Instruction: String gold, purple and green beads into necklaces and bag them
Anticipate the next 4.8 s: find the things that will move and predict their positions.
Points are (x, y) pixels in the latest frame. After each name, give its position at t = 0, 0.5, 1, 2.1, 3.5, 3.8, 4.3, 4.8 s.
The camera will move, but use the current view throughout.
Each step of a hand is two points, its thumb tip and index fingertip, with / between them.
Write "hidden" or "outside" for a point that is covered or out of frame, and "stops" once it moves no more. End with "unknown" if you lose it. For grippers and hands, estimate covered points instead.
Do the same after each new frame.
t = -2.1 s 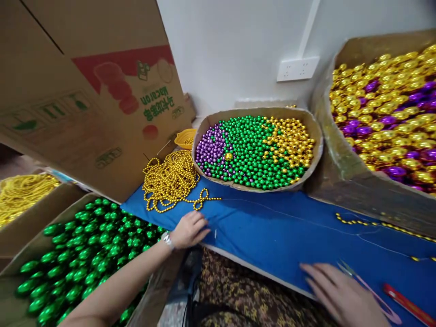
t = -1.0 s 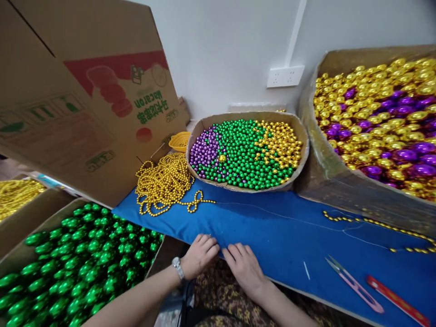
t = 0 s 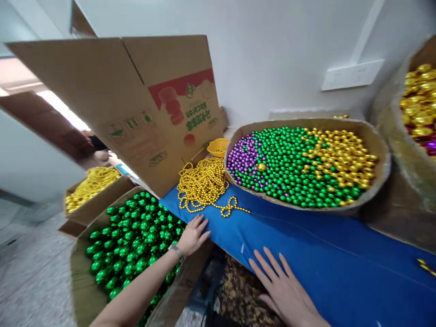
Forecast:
pink thread snips: outside outside outside outside outside (408, 316) (329, 241) (398, 268)
left hand: (207, 231)/(207, 219) (180, 194)/(180, 191) (181, 189)/(179, 188) (328, 323)/outside (275, 223)/(281, 217) (279, 217)/(281, 210) (281, 221)/(287, 223) (288, 223)/(295, 215)

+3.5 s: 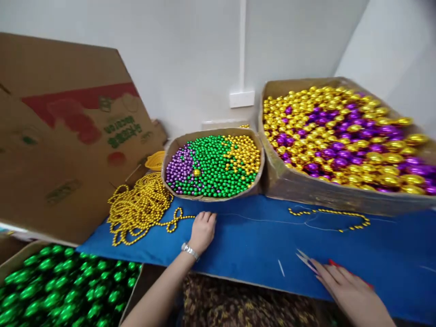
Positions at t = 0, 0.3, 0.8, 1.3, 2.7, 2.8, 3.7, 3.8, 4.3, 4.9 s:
pink thread snips: (309, 262) (286, 248) (247, 219) (278, 220) outside outside (400, 275) (385, 269) (392, 281) (392, 281)
short gold bead strand with thread: (334, 213) (334, 213) (334, 213) (334, 213) (340, 211) (342, 212) (353, 215) (347, 215) (331, 215) (329, 217)
long beading needle: (428, 269) (428, 269) (428, 269) (428, 269) (428, 269) (428, 269) (428, 269) (428, 269) (374, 263) (306, 255)
left hand: (214, 221)/(218, 214) (217, 214)/(218, 207) (218, 217)/(222, 217) (222, 216)/(226, 208) outside outside (353, 243)/(345, 247) (327, 227)/(322, 230) (310, 240)/(309, 244) (308, 248)/(311, 253)
right hand: (333, 276)/(310, 262) (296, 253)/(283, 245) (249, 221)/(247, 214) (276, 223)/(274, 217) outside outside (402, 282)/(401, 270) (399, 271)/(405, 262) (435, 263)/(422, 263) (337, 276)/(325, 269)

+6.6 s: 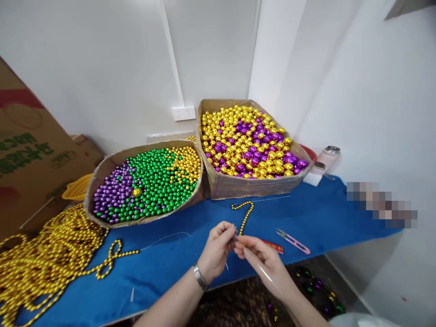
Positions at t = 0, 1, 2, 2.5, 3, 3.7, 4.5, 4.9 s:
short gold bead strand with thread: (250, 206) (252, 213) (235, 203) stops
long beading needle: (258, 263) (245, 113) (188, 210) (193, 209) (183, 213) (186, 216) (184, 222) (183, 224)
small green bead: hidden hidden (173, 197) (195, 208) (195, 220) (195, 220) (194, 226) (192, 228)
large gold bead: (137, 193) (137, 193) (137, 193) (146, 194) (158, 196) (170, 206) (170, 215) (168, 217)
left hand: (236, 227)/(236, 233) (211, 219)/(210, 220) (170, 194)/(175, 193) (154, 190)/(153, 182) (151, 193)/(159, 188) (165, 204)/(171, 196) (166, 213)/(171, 206) (165, 216)/(170, 207)
right hand: (243, 246)/(236, 238) (245, 140)/(244, 143) (208, 221)/(201, 218) (207, 221)/(201, 218) (202, 224)/(195, 222) (204, 224)/(198, 222) (199, 230)/(196, 225) (198, 231)/(194, 228)

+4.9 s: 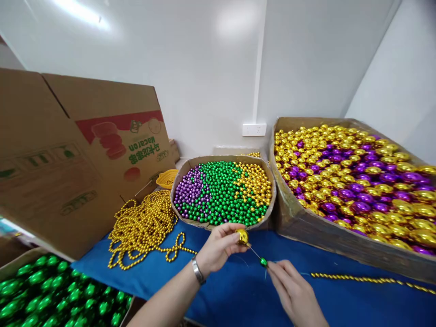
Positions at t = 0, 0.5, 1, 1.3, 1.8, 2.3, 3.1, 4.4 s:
long beading needle: (256, 253) (255, 254) (257, 257) (257, 258) (257, 258) (255, 261) (252, 242) (298, 237)
small green bead: (264, 263) (264, 263) (265, 267) (265, 269) (265, 266) (263, 271) (269, 267) (319, 272)
large gold bead: (242, 237) (242, 239) (244, 242) (243, 242) (242, 243) (242, 244) (260, 255) (309, 254)
left hand: (242, 236)/(244, 227) (243, 242)/(246, 228) (248, 251)/(245, 232) (248, 252)/(245, 234) (246, 253)/(246, 234) (244, 249)/(246, 234) (207, 196)/(209, 198) outside
right hand: (273, 272)/(265, 263) (273, 274)/(265, 264) (274, 277)/(265, 266) (273, 279)/(263, 268) (275, 280)/(265, 268) (270, 280)/(259, 273) (279, 281)/(269, 270) (322, 284)/(312, 278)

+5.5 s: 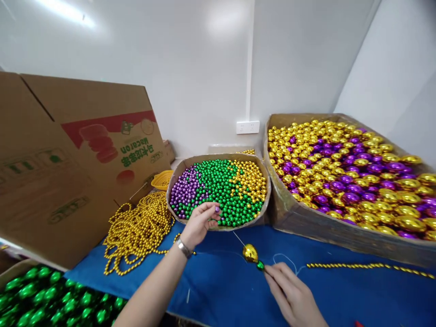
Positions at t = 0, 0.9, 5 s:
small purple bead: (217, 209) (233, 234) hidden
left hand: (216, 207)/(220, 205) (232, 233)/(237, 227) unknown
right hand: (269, 278)/(260, 267) (278, 282)/(266, 272) unknown

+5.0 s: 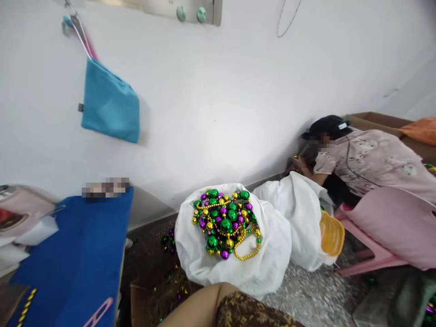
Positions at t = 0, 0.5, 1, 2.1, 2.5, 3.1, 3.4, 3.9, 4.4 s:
short gold bead strand with thread: (26, 309) (26, 309) outside outside stops

